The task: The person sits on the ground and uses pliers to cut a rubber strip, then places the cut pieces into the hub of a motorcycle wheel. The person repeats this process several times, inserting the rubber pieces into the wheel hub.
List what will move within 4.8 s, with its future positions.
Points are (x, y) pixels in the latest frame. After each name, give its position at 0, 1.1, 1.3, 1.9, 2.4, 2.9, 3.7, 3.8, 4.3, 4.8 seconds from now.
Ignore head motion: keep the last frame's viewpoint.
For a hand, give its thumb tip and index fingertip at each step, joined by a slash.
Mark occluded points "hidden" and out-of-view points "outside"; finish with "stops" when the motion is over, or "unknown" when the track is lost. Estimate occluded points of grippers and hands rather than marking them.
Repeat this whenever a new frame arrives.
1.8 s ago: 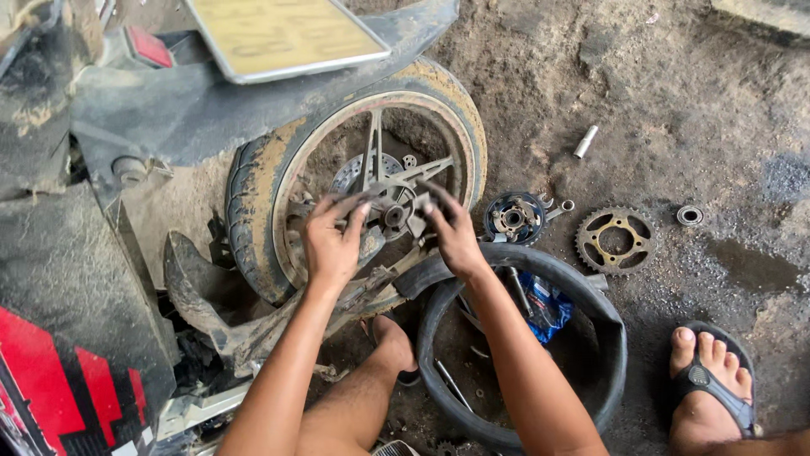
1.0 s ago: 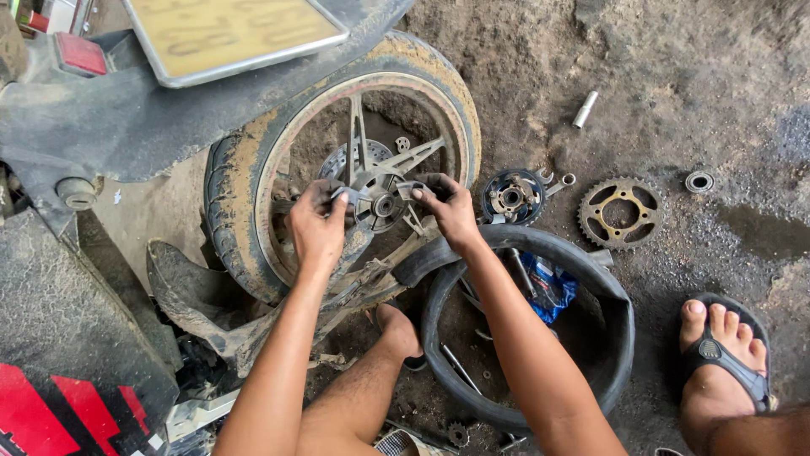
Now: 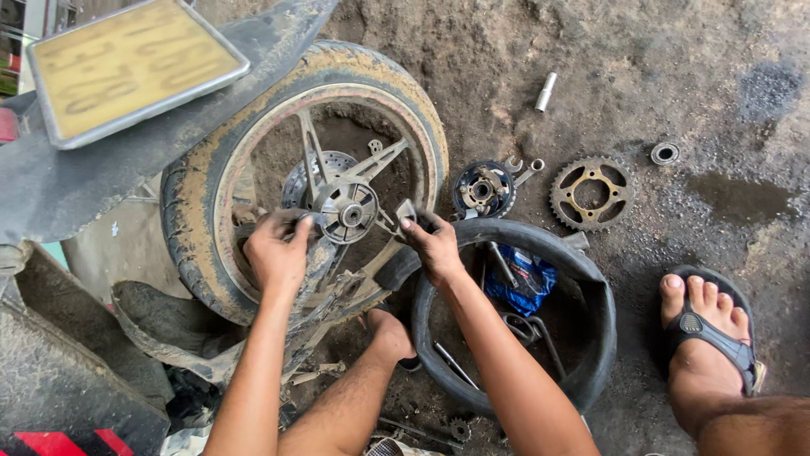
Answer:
grey rubber damper block: (406, 213) (362, 237) (363, 241) (349, 230) (347, 219) (350, 220) (350, 212) (348, 210) (342, 218) (333, 191)
cut black rubber pieces: (294, 223) (330, 218) (331, 223) (332, 235) (320, 223) (321, 225) (326, 226) (325, 224) (328, 223) (311, 211)
left hand: (311, 220)/(303, 216) (333, 214)/(340, 208) (345, 220)/(350, 214) (363, 250)/(355, 198) (343, 230)/(326, 190) (348, 230)/(338, 205) (349, 227)/(335, 205) (350, 226)/(335, 207) (349, 227)/(339, 209) (336, 214)/(320, 194)
right hand: (400, 219)/(406, 210) (357, 237)/(354, 215) (351, 247)/(356, 199) (366, 224)/(364, 221) (380, 206)/(385, 200) (386, 203)/(390, 200) (362, 206)/(363, 204) (363, 205)/(362, 204) (347, 215)/(358, 206) (333, 202)/(343, 187)

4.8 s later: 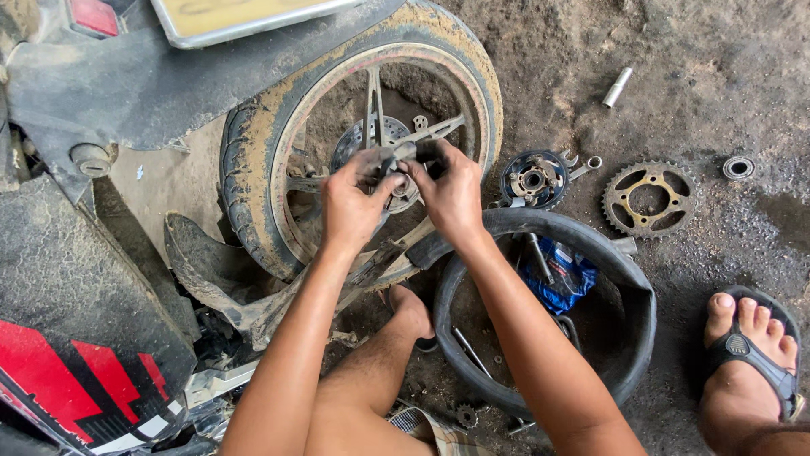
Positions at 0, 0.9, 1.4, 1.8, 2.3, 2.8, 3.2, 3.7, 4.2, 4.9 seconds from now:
grey rubber damper block: (401, 155) (407, 159) (407, 166) (414, 167) (396, 170) (392, 163) (398, 163) (407, 163) hidden hidden
cut black rubber pieces: (376, 172) (387, 171) (388, 177) (381, 170) (349, 175) (353, 174) hidden hidden hidden hidden
left hand: (401, 178)/(389, 156) (406, 177)/(393, 146) (405, 187)/(398, 156) (395, 173)/(381, 142) (364, 174)/(358, 158) (374, 178)/(361, 155) (378, 182)/(366, 157) (385, 178)/(354, 149) (390, 160)/(357, 144) (385, 174)/(359, 149)
right hand: (399, 166)/(411, 152) (404, 166)/(420, 151) (406, 174)/(423, 147) (418, 174)/(431, 158) (400, 176)/(410, 167) (392, 172)/(402, 162) (392, 169)/(403, 162) (394, 169)/(402, 163) (396, 168)/(402, 162) (400, 167)/(409, 162)

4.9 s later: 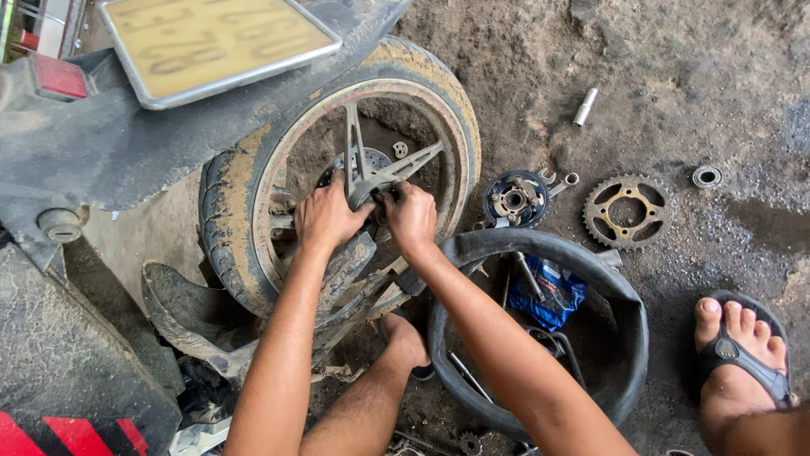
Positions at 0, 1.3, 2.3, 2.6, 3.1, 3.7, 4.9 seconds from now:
grey rubber damper block: hidden hidden hidden hidden (403, 208) (408, 199) (435, 294)
left hand: (369, 205)/(341, 182) (370, 208)/(340, 178) (372, 209)/(342, 177) (371, 211)/(338, 176) (375, 216)/(337, 176) (374, 216)/(338, 178) (440, 290)/(425, 273)
right hand: (383, 196)/(392, 191) (401, 232)/(399, 206) (408, 230)/(407, 211) (400, 234)/(399, 205) (399, 234)/(399, 202) (410, 235)/(412, 207) (478, 259)/(456, 231)

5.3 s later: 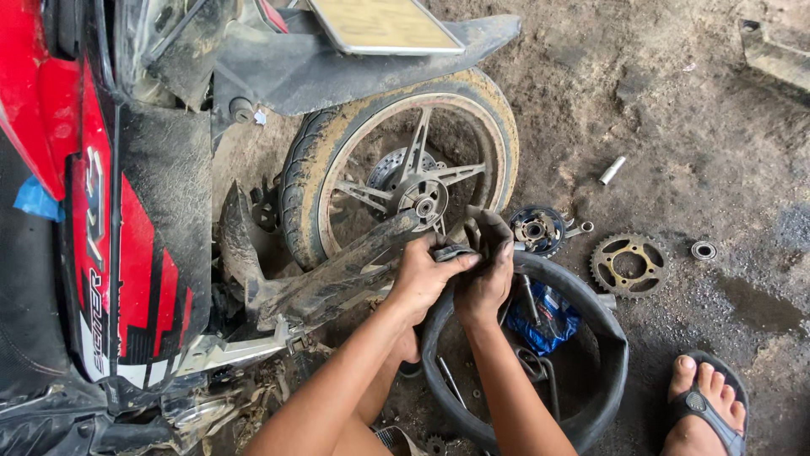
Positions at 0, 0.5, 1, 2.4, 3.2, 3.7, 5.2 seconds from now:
grey rubber damper block: (458, 256) (455, 235) (433, 226) (439, 237) (435, 236) (435, 234) (452, 216)
left hand: (484, 258)/(464, 247) (456, 230)/(442, 227) (448, 230)/(429, 218) (456, 250)/(441, 235) (453, 245)/(436, 235) (453, 244)/(439, 234) (453, 204)/(432, 171)
right hand: (511, 245)/(485, 214) (471, 231)/(476, 225) (477, 229)/(465, 228) (459, 239)/(460, 235) (449, 256)/(453, 236) (450, 252)/(453, 235) (453, 231)/(464, 211)

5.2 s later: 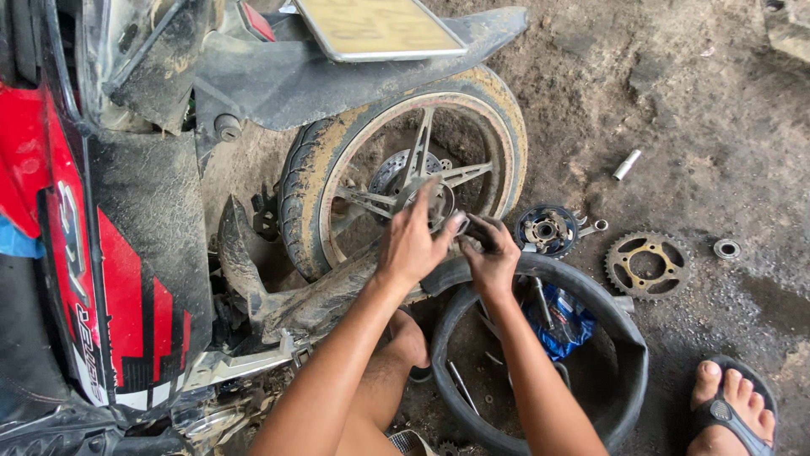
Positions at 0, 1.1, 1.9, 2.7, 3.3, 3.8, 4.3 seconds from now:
grey rubber damper block: (459, 224) (448, 206) (456, 213) (455, 219) (455, 222) (452, 231) (457, 227)
left hand: (460, 214)/(437, 179) (416, 212)/(407, 186) (452, 199)/(429, 144) (444, 196)/(425, 139) (444, 195)/(424, 137) (460, 173)/(457, 167) (473, 194)/(467, 191)
right hand: (461, 238)/(471, 217) (442, 218)/(452, 212) (442, 219)/(452, 211) (444, 210)/(450, 210) (441, 215)/(449, 206) (444, 226)/(447, 224) (445, 231)/(449, 221)

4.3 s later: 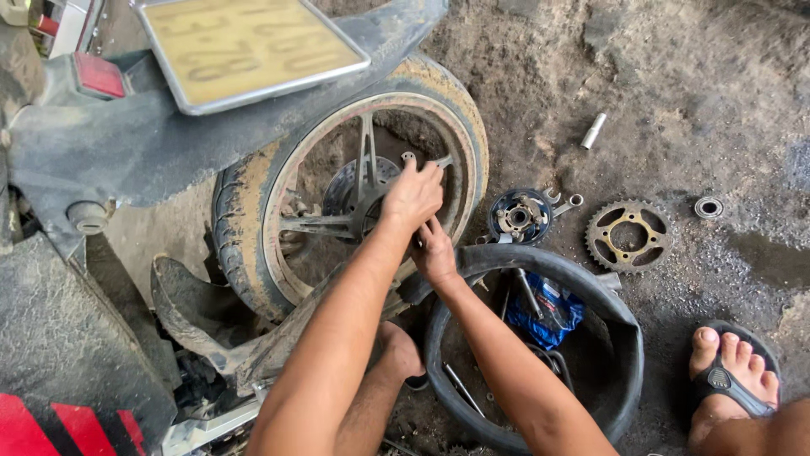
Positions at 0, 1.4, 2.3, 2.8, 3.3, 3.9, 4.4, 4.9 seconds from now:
grey rubber damper block: (424, 232) (425, 219) (423, 212) hidden hidden hidden hidden hidden
sprocket carrier hub with dark sprocket: (519, 217) (519, 217) (519, 217) (519, 217) (519, 216) (494, 220) (423, 236) (410, 236)
left hand: (433, 196)/(428, 192) (402, 208)/(430, 159) (402, 205)/(430, 155) (409, 233)/(412, 189) (368, 339)/(369, 302) (341, 264)/(323, 236) (339, 249)/(346, 244) (351, 249)/(355, 242)
right hand: (412, 238)/(414, 228) (410, 224)/(416, 224) (403, 224)/(415, 218) (521, 209)/(557, 206) (535, 213)/(554, 215) (492, 217)/(502, 209) (434, 228)/(437, 228) (415, 231)/(425, 237)

